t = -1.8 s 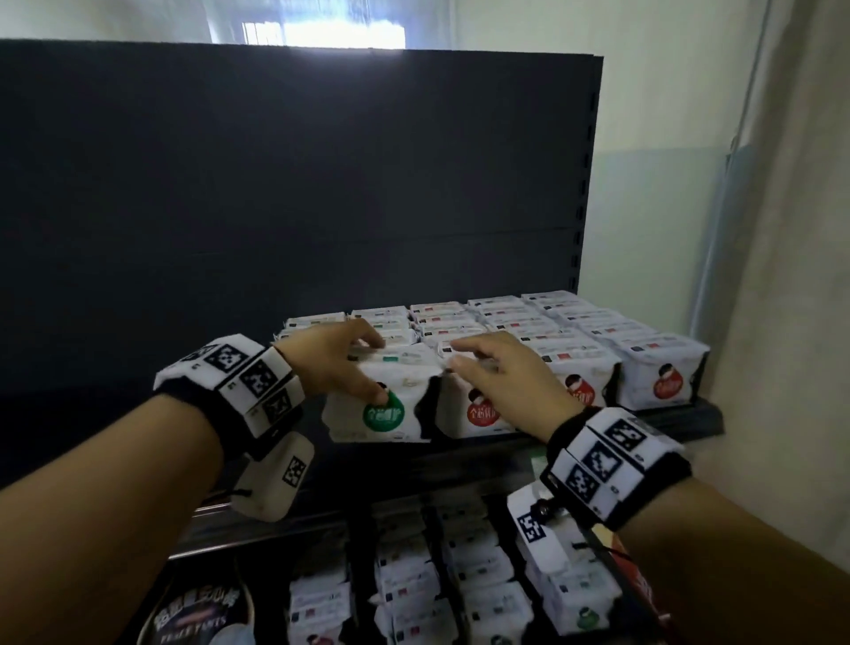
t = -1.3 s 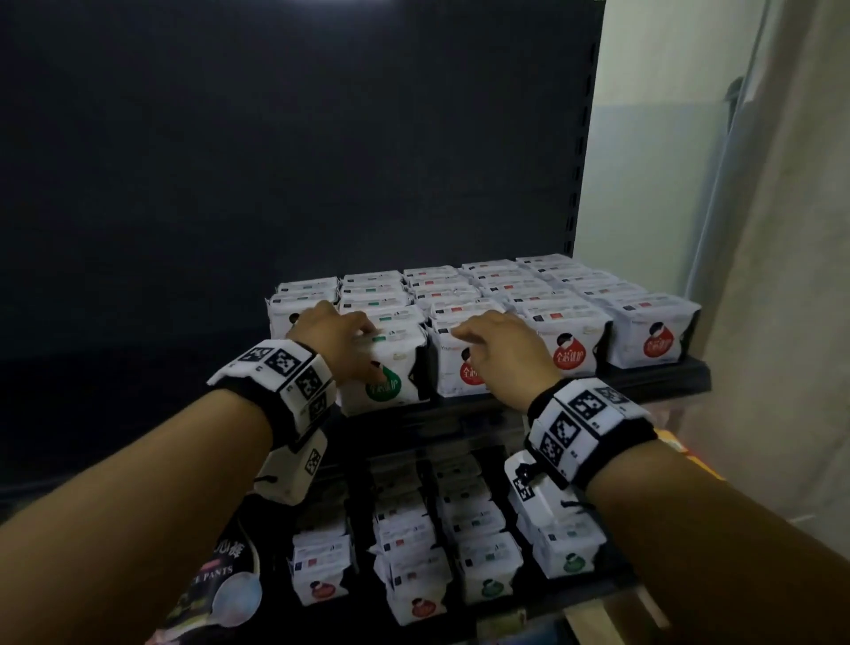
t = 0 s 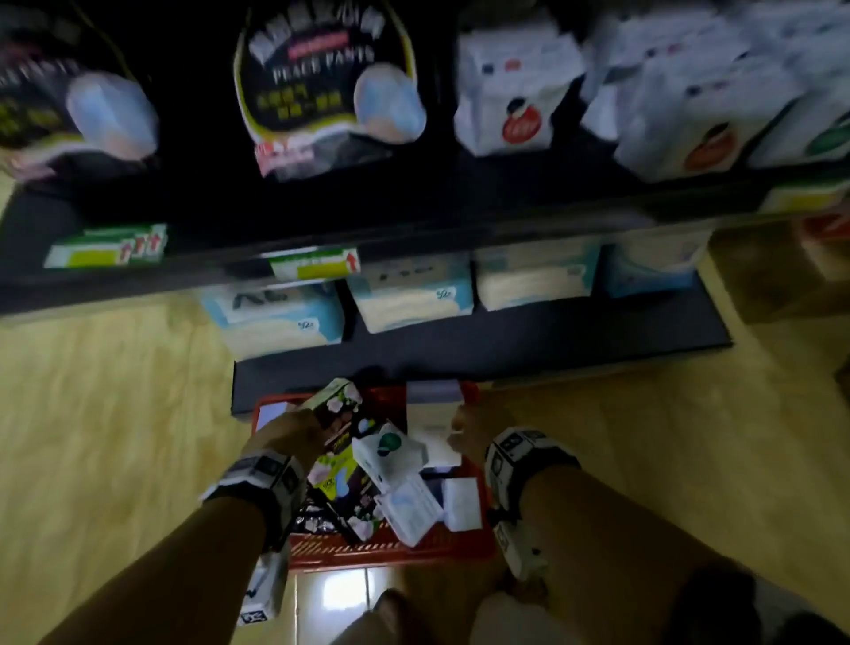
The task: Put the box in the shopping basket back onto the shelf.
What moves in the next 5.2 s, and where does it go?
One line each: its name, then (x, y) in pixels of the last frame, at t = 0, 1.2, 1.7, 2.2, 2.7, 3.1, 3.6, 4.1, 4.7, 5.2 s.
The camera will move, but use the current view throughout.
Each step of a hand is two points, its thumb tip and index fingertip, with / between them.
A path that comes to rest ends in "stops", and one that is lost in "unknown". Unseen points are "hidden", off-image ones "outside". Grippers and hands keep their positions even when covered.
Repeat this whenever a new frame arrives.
white soft pack with green logo: (388, 455) (405, 449) (425, 364) hidden hidden hidden hidden hidden hidden hidden
black and yellow floral pad bag: (335, 410) (322, 421) (260, 346) hidden hidden hidden hidden hidden hidden hidden
left hand: (320, 430)/(315, 432) (316, 456)/(276, 427) (220, 391)/(184, 282) unknown
right hand: (446, 429)/(456, 417) (401, 450)/(417, 451) (437, 380)/(425, 282) unknown

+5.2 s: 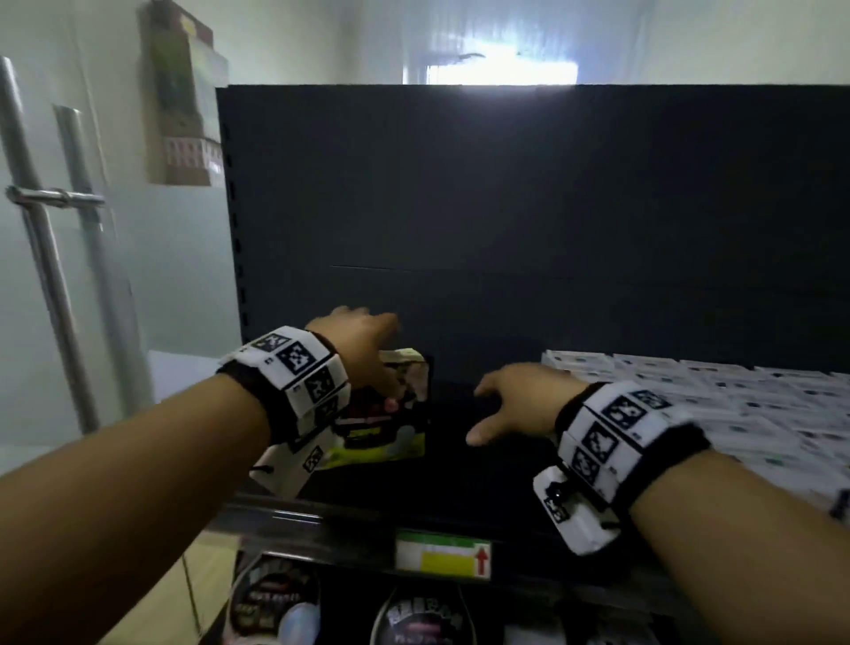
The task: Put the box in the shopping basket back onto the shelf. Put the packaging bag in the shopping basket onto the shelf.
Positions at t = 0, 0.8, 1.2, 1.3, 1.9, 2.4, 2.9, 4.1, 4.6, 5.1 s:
black and yellow floral pad bag: (382, 410) (315, 360) (327, 353) (328, 353) (319, 344) stops
left hand: (404, 388)/(399, 335) (294, 341)/(307, 315) (294, 329)/(314, 313) (291, 334)/(312, 314) (326, 393)/(332, 371) (320, 564)/(335, 532) outside outside unknown
right hand: (464, 440)/(474, 389) (425, 489)/(444, 445) (431, 491)/(459, 460) (428, 500)/(459, 466) (423, 498)/(444, 462) (347, 578)/(365, 532) outside outside unknown

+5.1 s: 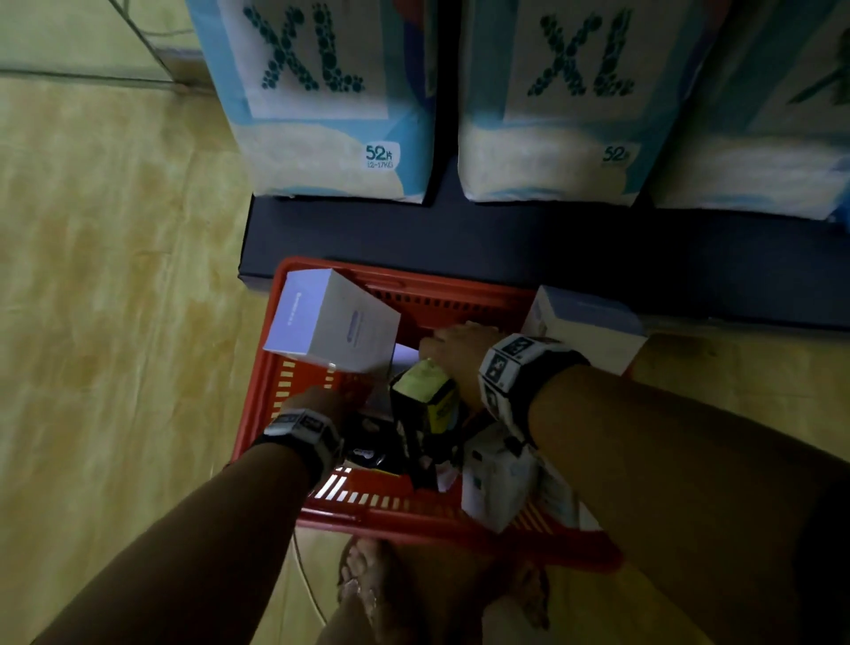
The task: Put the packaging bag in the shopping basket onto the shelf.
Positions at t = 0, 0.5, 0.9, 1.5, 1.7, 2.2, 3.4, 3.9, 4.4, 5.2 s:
black and yellow floral pad bag: (428, 419) (447, 458) (843, 291) hidden hidden hidden hidden hidden hidden hidden
black and yellow floral pad bag: (372, 443) (320, 475) hidden hidden hidden hidden hidden hidden hidden hidden
left hand: (367, 418)/(360, 407) (275, 513)/(262, 420) unknown
right hand: (457, 390)/(430, 355) (473, 473)/(481, 389) unknown

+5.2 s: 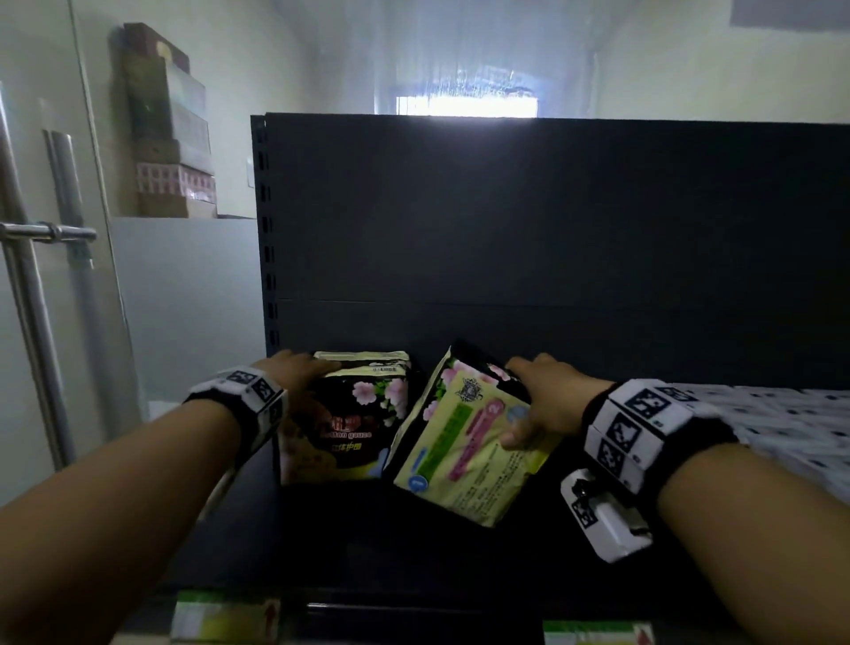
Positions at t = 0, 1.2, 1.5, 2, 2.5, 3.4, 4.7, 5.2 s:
black and yellow floral pad bag: (345, 426) (335, 383) (335, 383) (335, 383) (335, 383) (346, 381) (358, 372) (358, 372)
black and yellow floral pad bag: (471, 435) (455, 340) (356, 413) (356, 467) (340, 485) (319, 478) (291, 438) (291, 438)
left hand: (336, 415)/(342, 358) (392, 329)/(360, 277) (376, 364)/(374, 227) (277, 463)/(294, 390) (303, 461)/(317, 371) (286, 463)/(324, 388) (431, 492)/(435, 479) outside
right hand: (497, 443)/(505, 368) (582, 274)/(568, 248) (380, 408)/(369, 282) (380, 498)/(408, 426) (465, 452)/(442, 427) (384, 390)/(376, 367) (473, 459)/(486, 520) outside

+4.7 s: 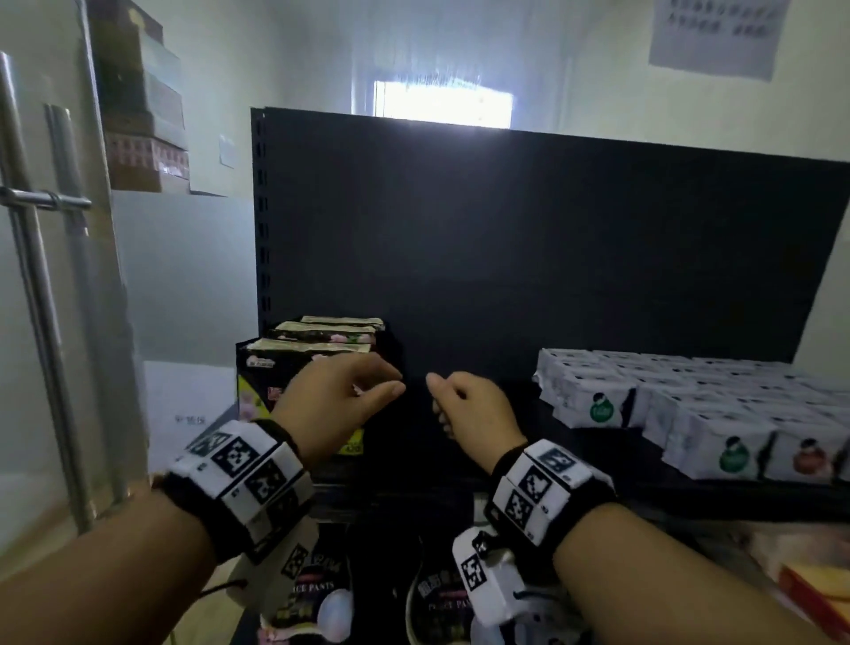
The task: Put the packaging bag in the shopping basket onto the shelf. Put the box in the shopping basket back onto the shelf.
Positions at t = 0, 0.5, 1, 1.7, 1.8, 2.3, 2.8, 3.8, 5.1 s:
white box with lavender top: hidden outside outside outside outside outside outside (340, 511) (436, 398)
white box with lavender top: hidden outside outside outside outside outside outside (541, 503) (535, 395)
left hand: (400, 383)/(403, 379) outside outside outside outside outside outside (327, 523)/(336, 390) (438, 383)/(420, 356)
right hand: (429, 372)/(436, 410) outside outside outside outside outside outside (532, 418)/(559, 433) (543, 380)/(537, 338)

